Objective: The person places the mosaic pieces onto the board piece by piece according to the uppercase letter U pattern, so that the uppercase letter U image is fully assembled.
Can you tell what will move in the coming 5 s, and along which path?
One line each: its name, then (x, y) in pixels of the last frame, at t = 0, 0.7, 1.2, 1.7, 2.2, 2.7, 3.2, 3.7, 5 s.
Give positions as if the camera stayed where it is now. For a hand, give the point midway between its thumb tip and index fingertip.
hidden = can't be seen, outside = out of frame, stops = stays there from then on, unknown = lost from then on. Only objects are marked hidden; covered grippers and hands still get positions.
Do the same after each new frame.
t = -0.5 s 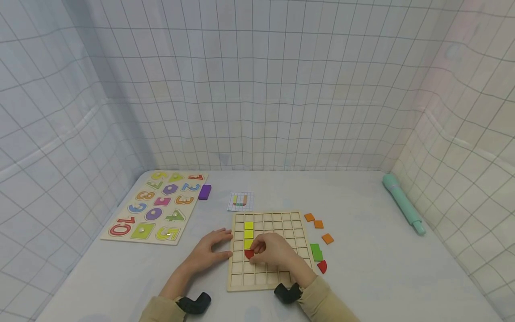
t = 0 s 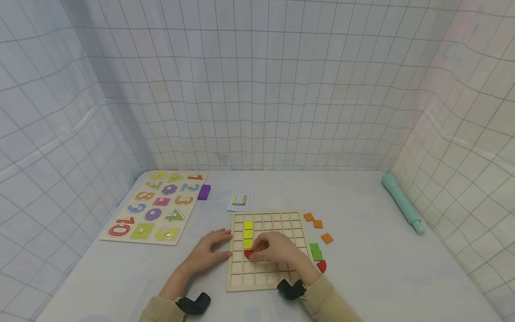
right hand: (244, 253) (281, 228) (298, 238) (304, 242) (305, 247) (306, 251) stops

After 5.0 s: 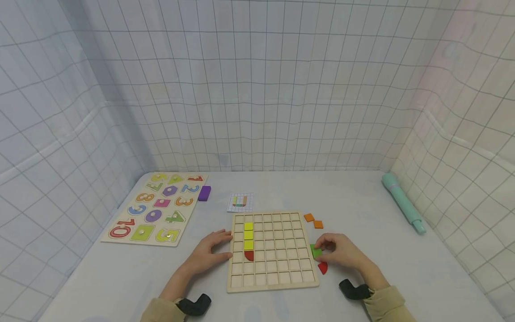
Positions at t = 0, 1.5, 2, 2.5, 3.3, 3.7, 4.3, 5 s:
green square tile: (317, 253) (280, 235) (260, 244) (258, 252) (259, 255) stops
right hand: (307, 254) (270, 237) (250, 245) (247, 251) (247, 255) (249, 253) (251, 254) (259, 245)

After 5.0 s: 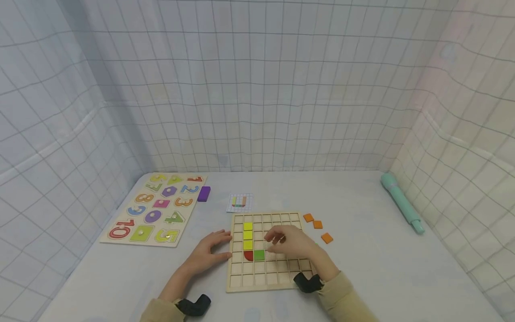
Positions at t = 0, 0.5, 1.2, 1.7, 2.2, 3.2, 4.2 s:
right hand: (259, 245) (282, 227) (300, 232) (303, 238) (304, 243) (306, 247) (307, 248)

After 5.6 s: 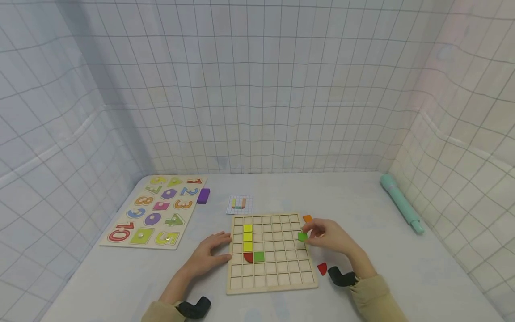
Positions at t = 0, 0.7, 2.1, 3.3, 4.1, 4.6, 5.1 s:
green square tile: (303, 236) (271, 246) (269, 255) stops
right hand: (295, 237) (263, 245) (261, 254) (304, 236) (310, 249) (310, 256) (311, 261)

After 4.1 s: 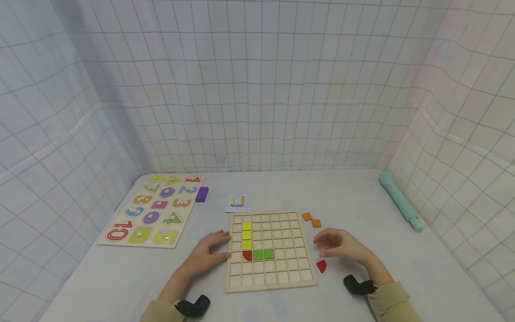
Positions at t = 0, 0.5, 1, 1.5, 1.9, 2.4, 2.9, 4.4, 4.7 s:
red quarter-circle tile: (322, 266) (322, 266) (321, 266) (321, 265) (320, 265) (320, 260) (318, 258) (310, 244) (296, 244)
right hand: (309, 247) (309, 253) (310, 259) (310, 260) (310, 260) (310, 259) (309, 258) (301, 246) (287, 244)

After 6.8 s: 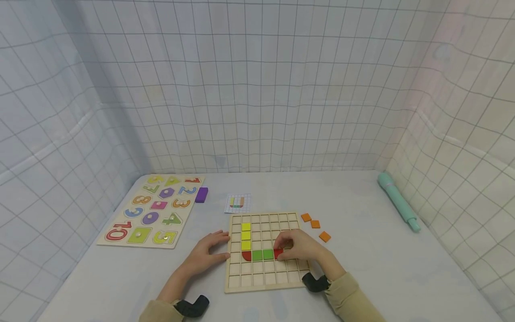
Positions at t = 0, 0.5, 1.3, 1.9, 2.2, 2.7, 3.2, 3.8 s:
right hand: (267, 254) (269, 251) (304, 230) (312, 232) stops

